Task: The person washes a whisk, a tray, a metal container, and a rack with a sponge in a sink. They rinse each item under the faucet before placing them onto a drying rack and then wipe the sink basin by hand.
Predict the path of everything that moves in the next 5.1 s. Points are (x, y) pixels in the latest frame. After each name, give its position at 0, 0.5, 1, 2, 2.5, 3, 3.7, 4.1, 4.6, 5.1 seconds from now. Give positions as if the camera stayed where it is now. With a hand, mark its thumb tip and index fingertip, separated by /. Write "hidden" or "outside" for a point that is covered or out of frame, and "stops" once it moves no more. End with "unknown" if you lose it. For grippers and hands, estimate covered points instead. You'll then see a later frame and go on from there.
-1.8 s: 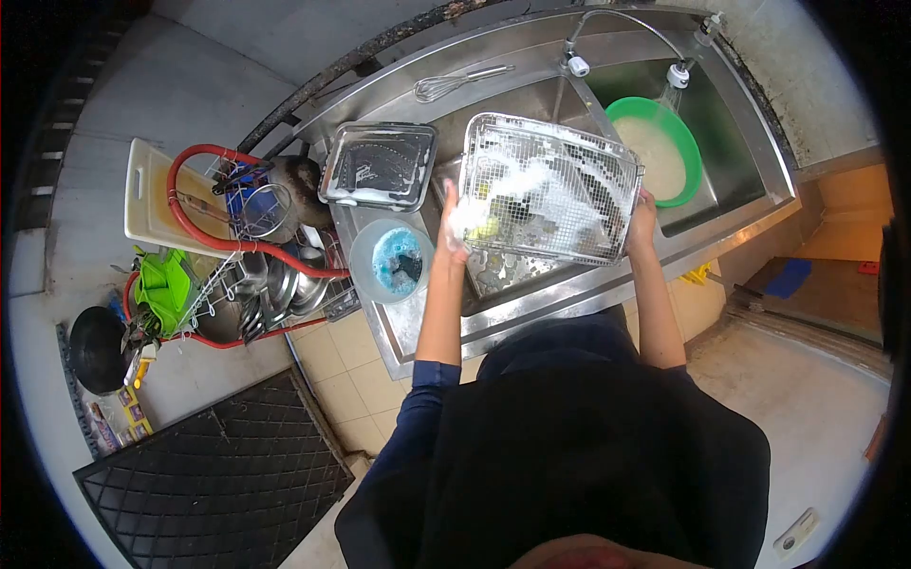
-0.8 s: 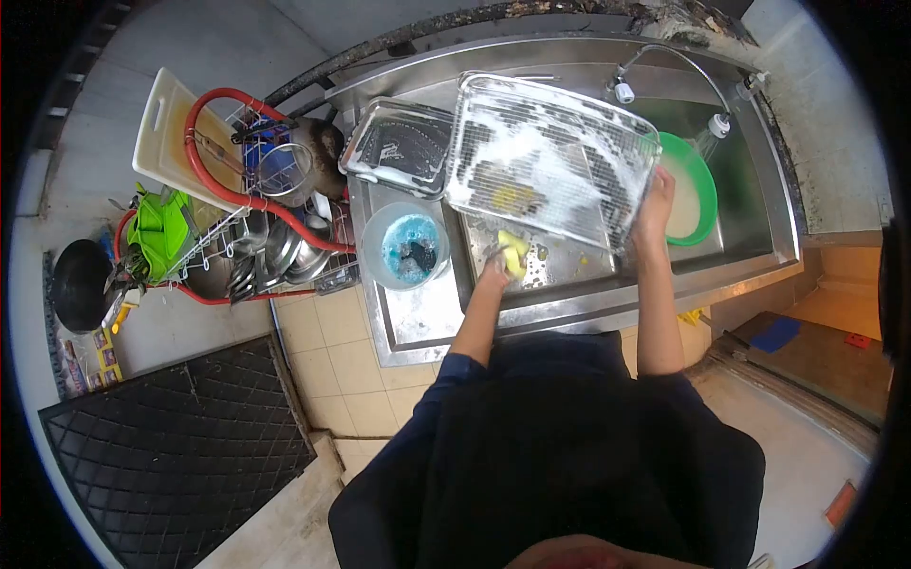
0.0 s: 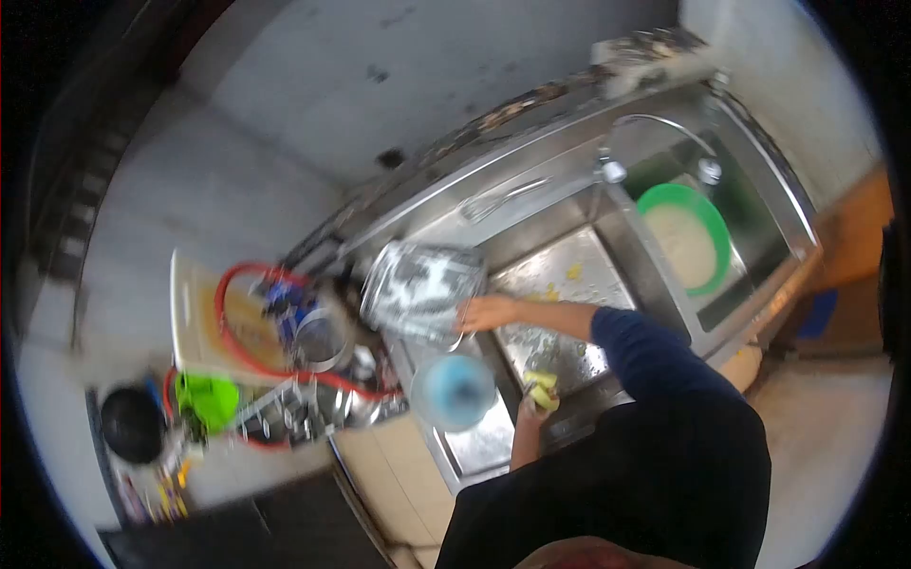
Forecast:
yellow sponge: (541, 390) (511, 328) (564, 362) (559, 367) (550, 386) (547, 395) (549, 423) (550, 427) (547, 411) (549, 410)
metal sink strainer cup: hidden hidden (689, 31) (576, 288) (561, 311) stops
left hand: (532, 381)/(544, 379) (496, 311)/(510, 306) (566, 367)/(566, 352) (549, 362)/(553, 359) (542, 381)/(539, 383) (539, 395)/(529, 399) (546, 427)/(533, 431) (551, 427)/(540, 431) (538, 410)/(531, 414) (539, 408)/(531, 410)
right hand: (473, 325)/(455, 327) (522, 257)/(517, 253) (684, 46)/(679, 39) (590, 289)/(586, 287) (574, 314)/(571, 305) (561, 293)/(551, 286) (574, 329)/(565, 311) (595, 351)/(581, 359) (575, 383)/(560, 387) (557, 325)/(545, 318)

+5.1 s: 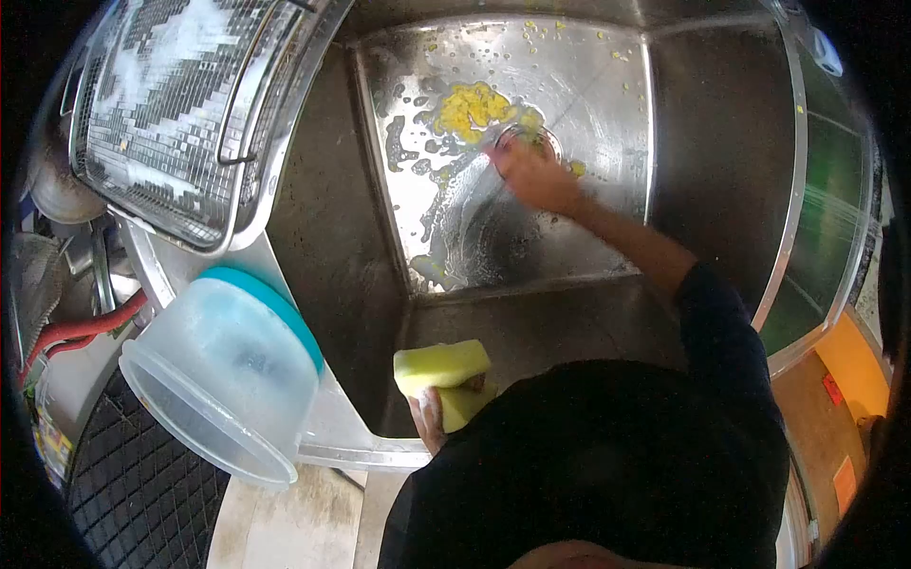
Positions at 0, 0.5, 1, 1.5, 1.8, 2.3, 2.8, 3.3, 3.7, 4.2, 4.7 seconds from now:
left hand: (424, 379)/(410, 358) (414, 373)/(397, 351) (419, 380)/(401, 357) (433, 392)/(414, 369) (423, 382)/(429, 365) (414, 386)/(423, 366) (413, 393)/(426, 359) (400, 389)/(425, 353) (416, 381)/(442, 354) (420, 383)/(448, 353) (424, 382)/(449, 358)
right hand: (511, 174)/(489, 149) (410, 140)/(411, 102) (515, 133)/(530, 101) (535, 159)/(516, 137) (513, 251)/(489, 225) (562, 167)/(579, 130) (601, 63)/(607, 36) (521, 123)/(500, 99) (489, 211)/(496, 166) (527, 188)/(525, 152) (521, 189)/(522, 149)

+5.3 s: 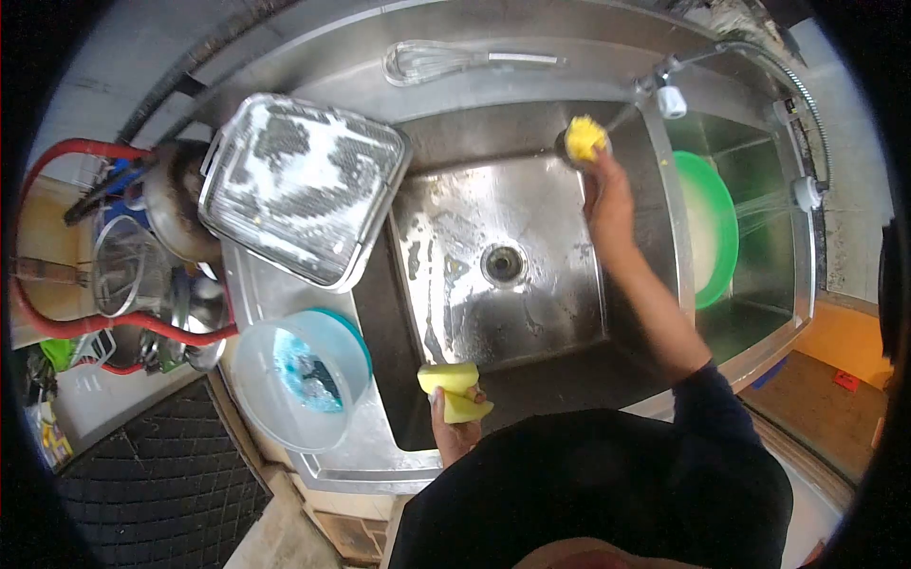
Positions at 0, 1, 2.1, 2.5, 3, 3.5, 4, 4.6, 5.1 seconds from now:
yellow sponge: (454, 390) (288, 393) (303, 374) stops
metal sink strainer cup: (584, 141) (597, 58) stops
metal whisk: (463, 61) (463, 61) (463, 61) (464, 61) (534, 196) (563, 229) (586, 235) (563, 243) (580, 225)
flexible faucet with white spray head: (807, 192) (776, 247) (691, 186) stops
left hand: (435, 391)/(450, 376) (286, 464)/(243, 428) (589, 210)/(599, 212) (585, 199)/(601, 199) (545, 176)/(536, 169) (596, 176)/(601, 175) (623, 188)/(610, 174) (586, 200)/(586, 200) (557, 192)/(575, 214)
right hand: (591, 181)/(591, 151) (769, 247)/(769, 225) (598, 192)/(579, 191) (577, 60)/(565, 28) (580, 223)/(578, 201) (597, 235)/(589, 188) (612, 211)/(622, 178) (594, 239)/(590, 200) (614, 238)/(612, 189)

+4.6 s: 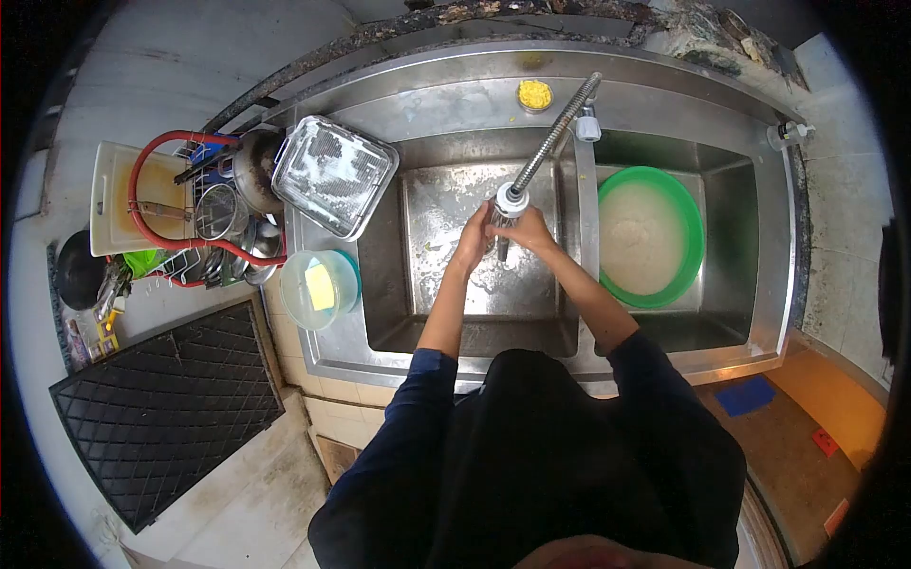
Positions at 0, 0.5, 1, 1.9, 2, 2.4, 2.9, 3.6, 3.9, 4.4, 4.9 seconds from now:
metal whisk: (503, 230) (515, 219) (519, 215) (518, 243) (514, 241) (370, 267) (170, 317) (100, 227) hidden hidden hidden
left hand: (487, 203)/(501, 202) (472, 196)/(484, 211) (521, 188)/(517, 188) (517, 231)/(506, 202) (506, 231)/(480, 198) (505, 194)/(498, 186) (127, 345)/(116, 350) (88, 231)/(82, 244) (112, 224)/(106, 233) (93, 251)/(87, 251) (147, 303)/(148, 298)
right hand: (491, 228)/(500, 202) (504, 229)/(515, 196) (505, 233)/(517, 196) (522, 197)/(513, 193) (513, 194)/(501, 197) (514, 199)/(504, 190) (542, 188)/(528, 182) (533, 275)/(530, 268) (482, 242)/(481, 236) (360, 189)/(386, 195) (402, 184)/(400, 197)

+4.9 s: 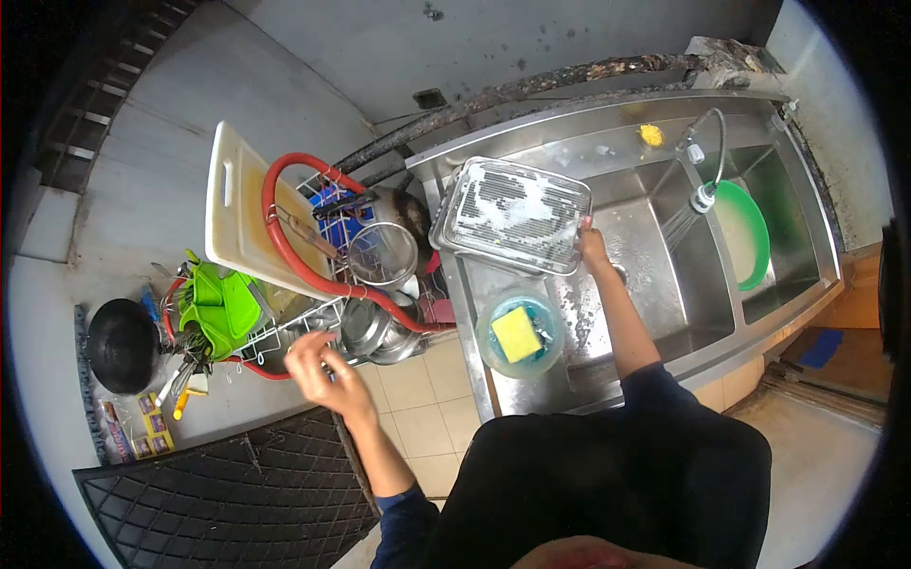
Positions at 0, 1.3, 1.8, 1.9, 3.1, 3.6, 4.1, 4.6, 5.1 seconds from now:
wire mesh rack basket: (512, 215) (620, 244) (637, 243) (637, 243) (625, 252) (611, 252) (634, 246) (653, 256) (654, 260)
flexible faucet with white spray head: (702, 199) (697, 198) (697, 201) (698, 197) (709, 205) (705, 206) (700, 200) (701, 198) (672, 212)
left hand: (324, 347)/(330, 338) (623, 239)/(615, 229) (642, 226)/(633, 218) (643, 225)/(634, 216) (599, 236)/(609, 243) (584, 259)/(598, 258) (614, 249)/(621, 249) (636, 250)/(639, 261) (634, 247)/(637, 252)
right hand: (585, 218)/(573, 235) (713, 207)/(698, 182) (706, 208)/(693, 190) (705, 205)/(693, 186) (717, 217)/(704, 196) (709, 213)/(699, 195) (704, 210)/(695, 189) (702, 206)/(696, 184) (655, 230)/(675, 194)

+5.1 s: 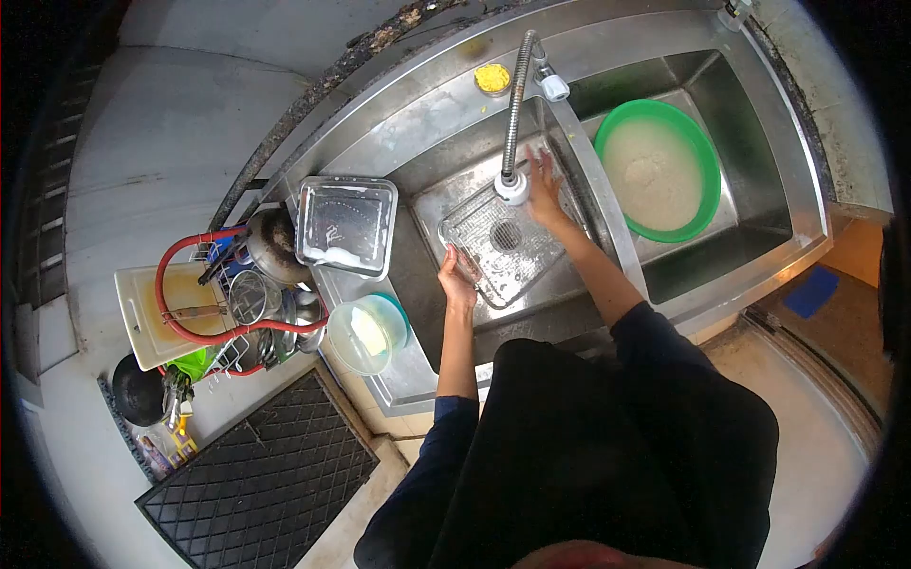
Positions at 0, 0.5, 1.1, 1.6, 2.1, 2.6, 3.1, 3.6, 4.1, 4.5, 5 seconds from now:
wire mesh rack basket: (503, 239) (518, 235) (514, 241) (517, 244) (501, 259) (477, 266) (475, 249) (484, 237) (497, 225) (492, 214) (502, 261)
flexible faucet with white spray head: (511, 186) (511, 186) (511, 186) (502, 182) (520, 192) (507, 184) (516, 182) (498, 194) (492, 180) (529, 174) (564, 180)
left hand: (447, 245)/(460, 245) (467, 236)/(475, 246) (488, 248)/(486, 266) (481, 241)/(484, 257) (426, 279)/(444, 263) (408, 312)/(425, 309) (415, 298)/(433, 287) (446, 267)/(451, 259) (517, 275)/(522, 267) (512, 269)/(519, 261) (512, 306)/(512, 297)
right hand: (496, 206)/(527, 150) (522, 195)/(561, 163) (537, 156)/(514, 149) (496, 203)/(487, 178) (520, 206)/(503, 188) (515, 210)/(497, 190) (520, 215)/(502, 197) (498, 210)/(490, 191) (486, 207)/(474, 185) (517, 204)/(503, 189) (547, 209)/(538, 192)

